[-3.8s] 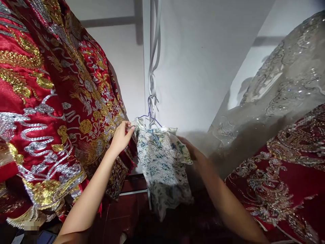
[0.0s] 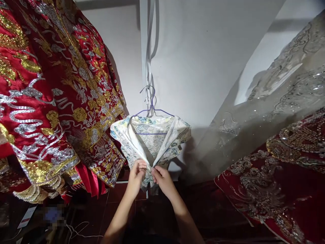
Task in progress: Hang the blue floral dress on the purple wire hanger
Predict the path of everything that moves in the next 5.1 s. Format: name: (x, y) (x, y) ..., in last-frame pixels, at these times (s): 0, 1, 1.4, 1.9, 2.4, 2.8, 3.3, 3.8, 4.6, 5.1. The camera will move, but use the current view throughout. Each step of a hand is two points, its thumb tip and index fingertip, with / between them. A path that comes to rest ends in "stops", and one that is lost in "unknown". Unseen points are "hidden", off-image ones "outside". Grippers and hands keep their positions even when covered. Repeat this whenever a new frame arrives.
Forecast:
blue floral dress: (150, 148) (149, 157) (146, 155) (156, 145) (171, 189) (166, 193) (154, 176) (144, 166) (156, 157) (159, 167)
purple wire hanger: (152, 117) (152, 117) (152, 117) (152, 117) (152, 117) (152, 117) (152, 117) (152, 117) (162, 118) (148, 114)
left hand: (146, 169)/(147, 166) (153, 171)/(153, 171) (148, 120)/(151, 121) (123, 151)/(125, 148) (157, 156)/(158, 162) (158, 161)/(160, 160) (154, 192)/(153, 176) (123, 169)/(122, 168) (128, 123)/(134, 121) (135, 122)/(135, 116)
right hand: (151, 168)/(153, 177) (156, 119)/(155, 124) (153, 129)/(153, 134) (154, 158)/(154, 165) (170, 183)/(171, 181) (159, 170)/(158, 170) (147, 153)/(154, 149) (162, 138)/(165, 141) (195, 131)/(195, 123) (177, 132)/(175, 129)

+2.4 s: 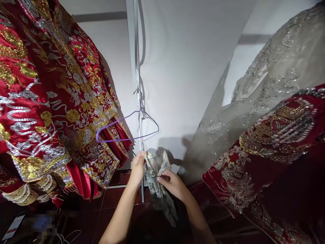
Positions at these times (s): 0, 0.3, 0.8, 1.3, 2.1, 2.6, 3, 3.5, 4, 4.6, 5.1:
blue floral dress: (158, 184) (152, 187) (142, 172) (134, 164) (145, 154) (147, 164) (142, 154) (141, 163) (120, 195) (144, 160) (141, 146)
purple wire hanger: (133, 126) (133, 126) (133, 126) (133, 126) (146, 117) (136, 115) (141, 113) (133, 120) (130, 160) (129, 115) (137, 119)
left hand: (146, 154)/(147, 160) (145, 158)/(148, 157) (142, 187)/(143, 173) (114, 167)/(114, 167) (118, 123)/(124, 121) (125, 123)/(126, 117) (110, 121)/(113, 121) (129, 119)/(132, 113) (134, 150)/(140, 145) (132, 152)/(133, 154) (138, 150)/(140, 147)
right hand: (158, 180)/(160, 178) (147, 167)/(147, 167) (135, 150)/(142, 146) (152, 137)/(154, 140) (180, 130)/(180, 123) (165, 132)/(164, 129) (183, 125)/(171, 129) (163, 167)/(158, 156) (163, 144)/(160, 146) (164, 110)/(164, 116) (174, 122)/(171, 126)

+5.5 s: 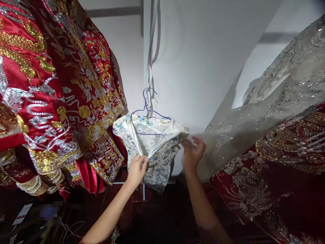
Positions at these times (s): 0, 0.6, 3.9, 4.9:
blue floral dress: (152, 148) (145, 152) (146, 172) (143, 149)
left hand: (148, 160)/(149, 161) (148, 147)/(141, 144) unknown
right hand: (185, 143)/(189, 140) (150, 166)/(148, 165) (153, 141)/(151, 134) (167, 135)/(169, 126)

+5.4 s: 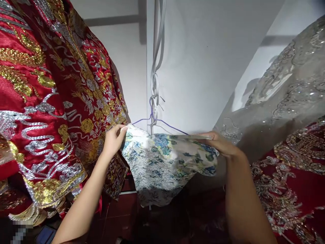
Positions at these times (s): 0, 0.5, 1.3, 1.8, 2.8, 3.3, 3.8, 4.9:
blue floral dress: (162, 161) (165, 175) (169, 213) (157, 174) (146, 162) (162, 157) (165, 165) (167, 198)
purple wire hanger: (153, 123) (156, 124) (159, 166) (176, 124) (163, 125) stops
left hand: (128, 129)/(128, 126) (131, 133)/(130, 132) (161, 153)/(165, 157) (129, 150)/(141, 150) (134, 175)/(121, 171) (155, 173)/(154, 178) (162, 135)/(162, 135) (165, 163)/(165, 162)

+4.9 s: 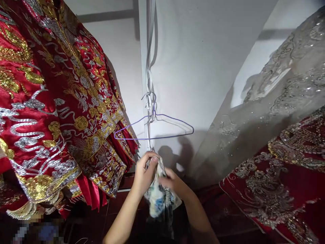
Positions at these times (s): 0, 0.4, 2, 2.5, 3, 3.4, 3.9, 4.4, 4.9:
blue floral dress: (160, 193) (149, 179) (163, 168) (162, 152) (179, 172) (153, 207) (160, 163) (157, 157) (153, 152)
purple wire hanger: (154, 125) (154, 125) (154, 120) (150, 110) (163, 127) (153, 168) (150, 111) (154, 124) (154, 124)
left hand: (159, 160)/(159, 159) (142, 179)/(144, 181) (130, 130)/(132, 127) (132, 120)/(132, 118) (153, 128)/(159, 127) (152, 162)/(153, 168) (142, 153)/(145, 144) (153, 172)/(153, 176) (157, 172)/(153, 173)
right hand: (159, 173)/(155, 176) (159, 143)/(153, 135) unknown

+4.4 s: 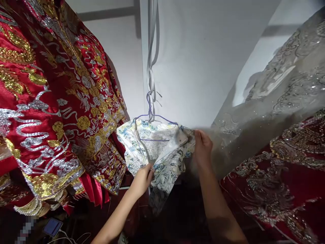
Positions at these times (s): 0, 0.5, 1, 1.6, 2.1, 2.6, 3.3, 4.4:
blue floral dress: (158, 156) (154, 151) (157, 163) (155, 151) (168, 157) (147, 155) (127, 172) (174, 189)
left hand: (154, 170)/(154, 175) (158, 171)/(154, 172) (154, 129)/(145, 131) (149, 141)/(143, 141) (141, 133)/(132, 127) (119, 140)/(119, 139) (110, 156)/(112, 155) unknown
right hand: (197, 133)/(195, 134) (156, 178)/(155, 178) (158, 165)/(158, 167) (154, 129)/(153, 132) (218, 141)/(219, 140) (181, 150)/(186, 150) (154, 153)/(153, 157) (180, 162)/(177, 159)

